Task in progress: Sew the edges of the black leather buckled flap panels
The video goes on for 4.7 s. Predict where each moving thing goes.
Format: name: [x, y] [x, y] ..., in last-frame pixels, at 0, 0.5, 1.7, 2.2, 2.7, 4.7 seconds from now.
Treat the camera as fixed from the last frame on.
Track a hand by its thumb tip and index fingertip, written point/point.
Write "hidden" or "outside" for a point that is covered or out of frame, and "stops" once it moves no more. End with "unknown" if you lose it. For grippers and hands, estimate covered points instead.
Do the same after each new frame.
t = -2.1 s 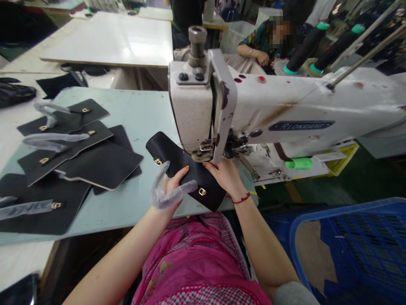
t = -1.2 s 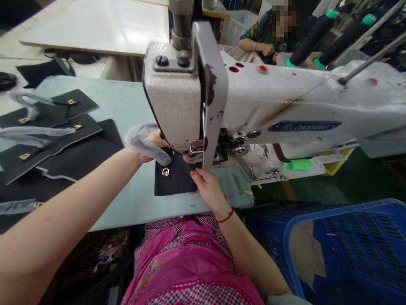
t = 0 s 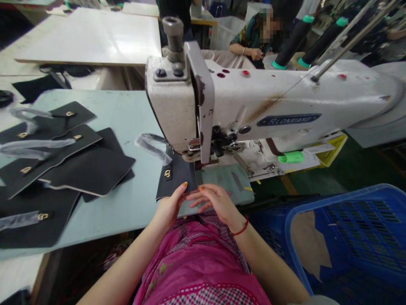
black leather flap panel with gold buckles and plastic-wrapped handle: [177, 172] [176, 172] [176, 172] [172, 164] [166, 157] [153, 164]
left hand: [186, 184]/[190, 185] [186, 186]/[184, 198] [189, 184]/[189, 193] [187, 175]/[187, 181] [187, 166]/[187, 168] [173, 206]/[174, 201]
right hand: [199, 186]/[193, 193] [192, 179]/[191, 194] [194, 182]/[196, 194] [192, 171]/[193, 184] [190, 163]/[188, 173] [194, 173]/[190, 180]

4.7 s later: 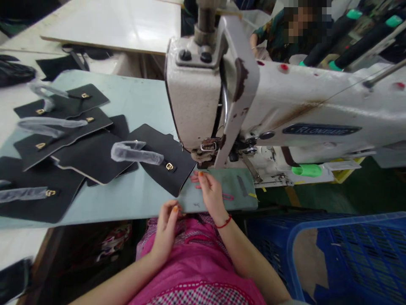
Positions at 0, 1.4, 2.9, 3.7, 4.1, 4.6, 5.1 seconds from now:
black leather flap panel with gold buckles and plastic-wrapped handle: [160, 158] [160, 180] [158, 176] [164, 175] [160, 174] [149, 171] [150, 171]
left hand: [174, 202]/[176, 197] [186, 189]/[182, 158] [184, 171]/[184, 156] [178, 171]/[179, 161] [177, 169]/[178, 161] [177, 172]/[178, 162] [178, 166]/[177, 158]
right hand: [200, 173]/[194, 178] [197, 163]/[203, 178] [199, 173]/[203, 186] [199, 191]/[200, 194] [199, 179]/[201, 190] [199, 177]/[201, 192] [198, 171]/[201, 186]

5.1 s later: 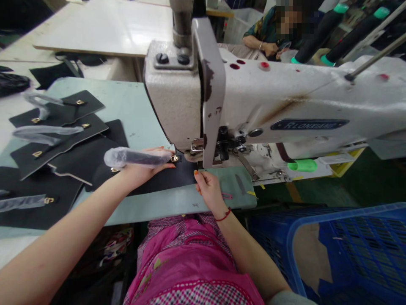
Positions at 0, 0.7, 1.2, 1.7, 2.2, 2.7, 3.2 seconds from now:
black leather flap panel with gold buckles and plastic-wrapped handle: [146, 174] [150, 165] [138, 169] [138, 170] [140, 168] [150, 191] [148, 192]
left hand: [174, 167]/[173, 160] [170, 152]/[158, 156] [190, 161]/[188, 172] [191, 161]/[184, 175] [189, 158]/[185, 167] [188, 159]/[192, 171] [188, 161]/[192, 170]
right hand: [195, 171]/[198, 186] [194, 160]/[191, 173] [194, 161]/[191, 173] [196, 178]/[193, 189] [192, 184]/[189, 195] [195, 184]/[191, 195] [197, 179]/[193, 183]

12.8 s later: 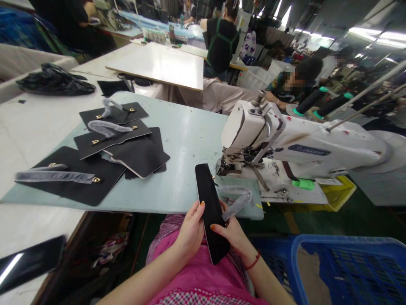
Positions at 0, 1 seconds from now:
left hand: [206, 203]/[207, 197] [195, 174]/[201, 178]

